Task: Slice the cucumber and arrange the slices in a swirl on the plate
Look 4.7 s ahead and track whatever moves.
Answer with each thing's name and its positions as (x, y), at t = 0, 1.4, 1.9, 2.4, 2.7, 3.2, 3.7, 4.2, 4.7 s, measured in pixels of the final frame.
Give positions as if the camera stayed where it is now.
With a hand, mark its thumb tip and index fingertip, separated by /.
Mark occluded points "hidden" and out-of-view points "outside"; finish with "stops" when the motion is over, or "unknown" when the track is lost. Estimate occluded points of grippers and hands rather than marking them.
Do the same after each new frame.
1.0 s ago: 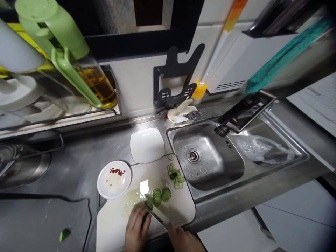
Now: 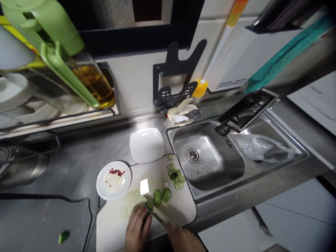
kitchen knife: (157, 216) hidden (151, 205) (151, 202) (149, 204) (150, 203) (147, 209) (161, 213) (175, 214)
dark green cucumber: (145, 214) (146, 218) (146, 219) (147, 217) (146, 219) (146, 218) (128, 221) (99, 220) (99, 229)
left hand: (147, 217)/(148, 210) (148, 216)/(149, 209) (149, 218)/(149, 209) (148, 217)/(148, 208) (148, 217)/(149, 208) (148, 217)/(148, 208) (131, 219)/(129, 210) (106, 214)/(96, 207) (149, 209)/(150, 201)

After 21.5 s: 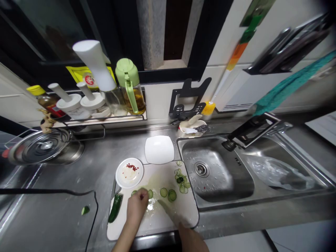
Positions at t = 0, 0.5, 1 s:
thin cucumber slice: (150, 194) (135, 195) (134, 195)
left hand: (145, 193)/(147, 197) (130, 195)/(132, 194) (158, 193)/(159, 192)

